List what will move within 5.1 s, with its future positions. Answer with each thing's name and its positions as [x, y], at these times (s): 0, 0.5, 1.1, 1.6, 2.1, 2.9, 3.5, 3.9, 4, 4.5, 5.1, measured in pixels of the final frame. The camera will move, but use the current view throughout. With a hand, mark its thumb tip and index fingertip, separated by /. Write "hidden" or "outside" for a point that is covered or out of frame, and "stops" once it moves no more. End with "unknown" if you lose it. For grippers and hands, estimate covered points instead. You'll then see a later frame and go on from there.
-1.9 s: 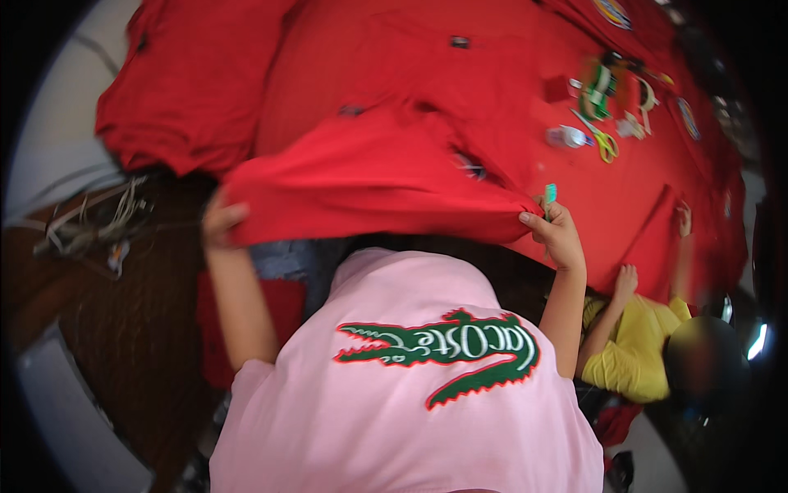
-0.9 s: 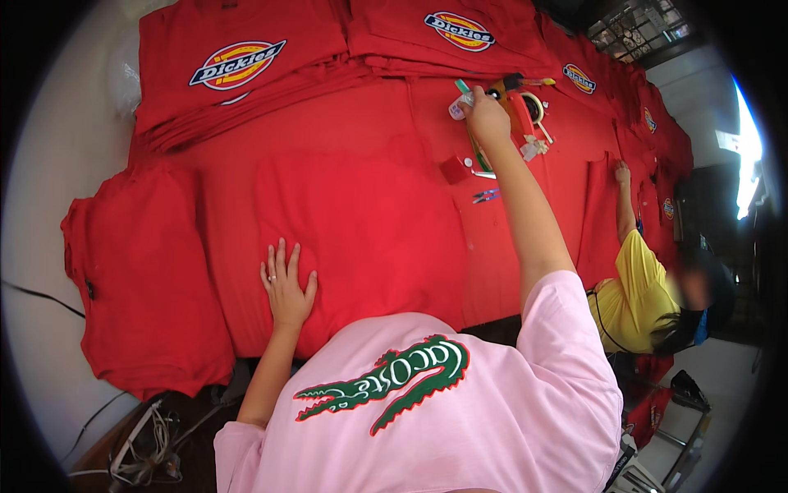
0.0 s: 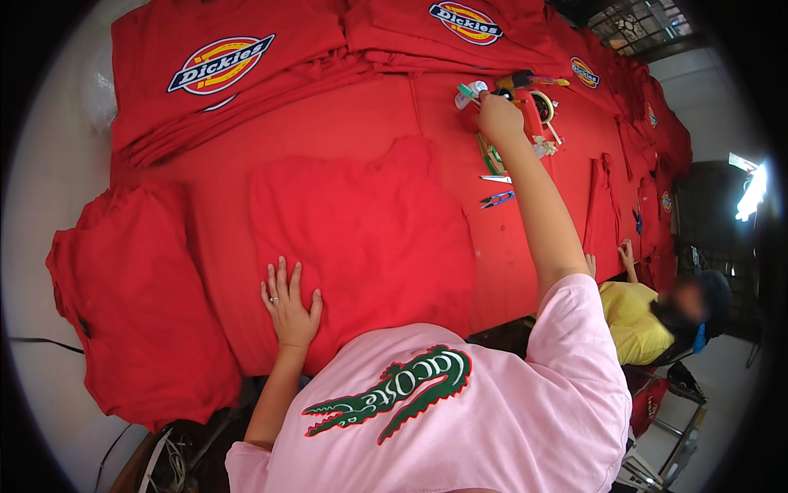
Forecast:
red Dickies tank top: [363, 244] [363, 244] [363, 244] [363, 244] [363, 244] [361, 243] [363, 246] [357, 245] [356, 240] [343, 225] [366, 248]
toothbrush with green bristles: [474, 99] [528, 63] [529, 85] [542, 69] [538, 84] [520, 102] stops
left hand: [315, 292]/[297, 264] [315, 293]/[297, 265] [315, 290]/[297, 262] [315, 291]/[298, 264] [318, 288]/[299, 261] [277, 277]/[260, 273] [216, 219]/[207, 212] [357, 317]/[351, 293] [374, 314]/[370, 283] [370, 307]/[364, 264] [358, 290]/[342, 259]
right hand: [474, 113]/[485, 101] [514, 50]/[524, 63] [523, 69]/[519, 69] [533, 57]/[542, 73] [532, 76]/[538, 85] [468, 248]/[478, 252] [499, 192]/[508, 191] [407, 312]/[407, 295] [416, 290]/[415, 285] [395, 287]/[400, 277] [464, 326]/[457, 323]

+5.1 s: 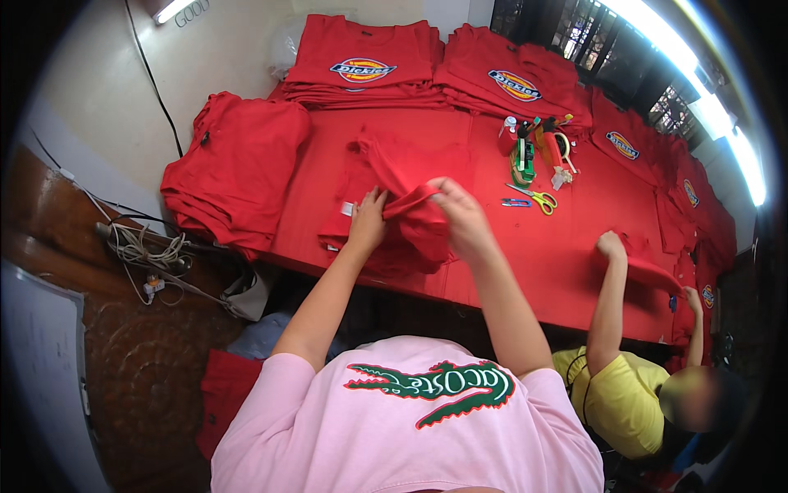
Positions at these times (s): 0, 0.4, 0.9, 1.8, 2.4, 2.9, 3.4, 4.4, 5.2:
red Dickies tank top: [412, 197] [459, 232] [412, 242] [509, 224] [438, 108] [420, 143] [393, 77] [401, 214] [401, 214]
left hand: [394, 219]/[393, 189] [438, 146]/[480, 151] [418, 275]/[424, 266] [363, 275]/[375, 262] [159, 74]/[165, 49] [102, 59]/[94, 37] [171, 117]/[146, 102] [300, 302]/[298, 299] [317, 255]/[307, 246]
right hand: [445, 197]/[440, 192] [469, 236]/[508, 191] [471, 187]/[423, 195] [625, 197]/[615, 170] unknown

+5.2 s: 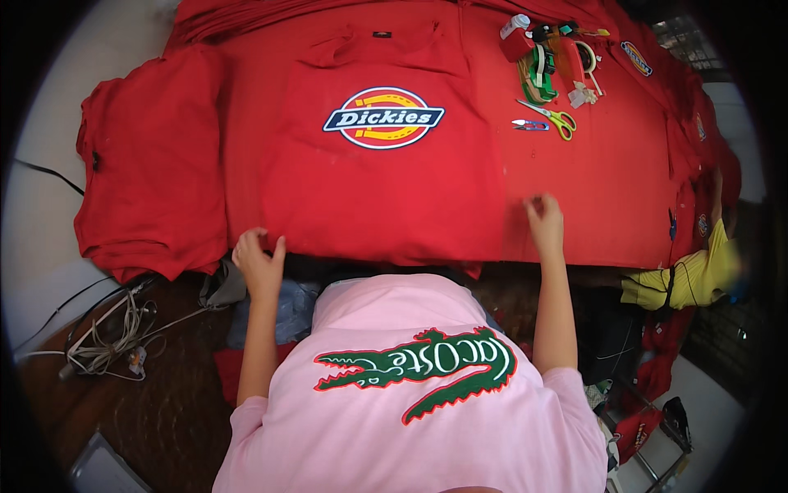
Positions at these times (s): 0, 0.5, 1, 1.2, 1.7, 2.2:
toothbrush with green bristles: [564, 32] [564, 32] [552, 22] [568, 12] [355, 129] [329, 172]
left hand: [284, 239]/[268, 232] [328, 125]/[316, 93] [270, 151]/[253, 145] [270, 161]/[257, 164] [262, 161]/[258, 169] [263, 159]/[259, 169]
right hand: [525, 203]/[533, 200] [562, 31]/[574, 32] [562, 30]/[553, 19] [586, 19]/[581, 13] [388, 138]/[373, 135] [355, 144]/[357, 151]

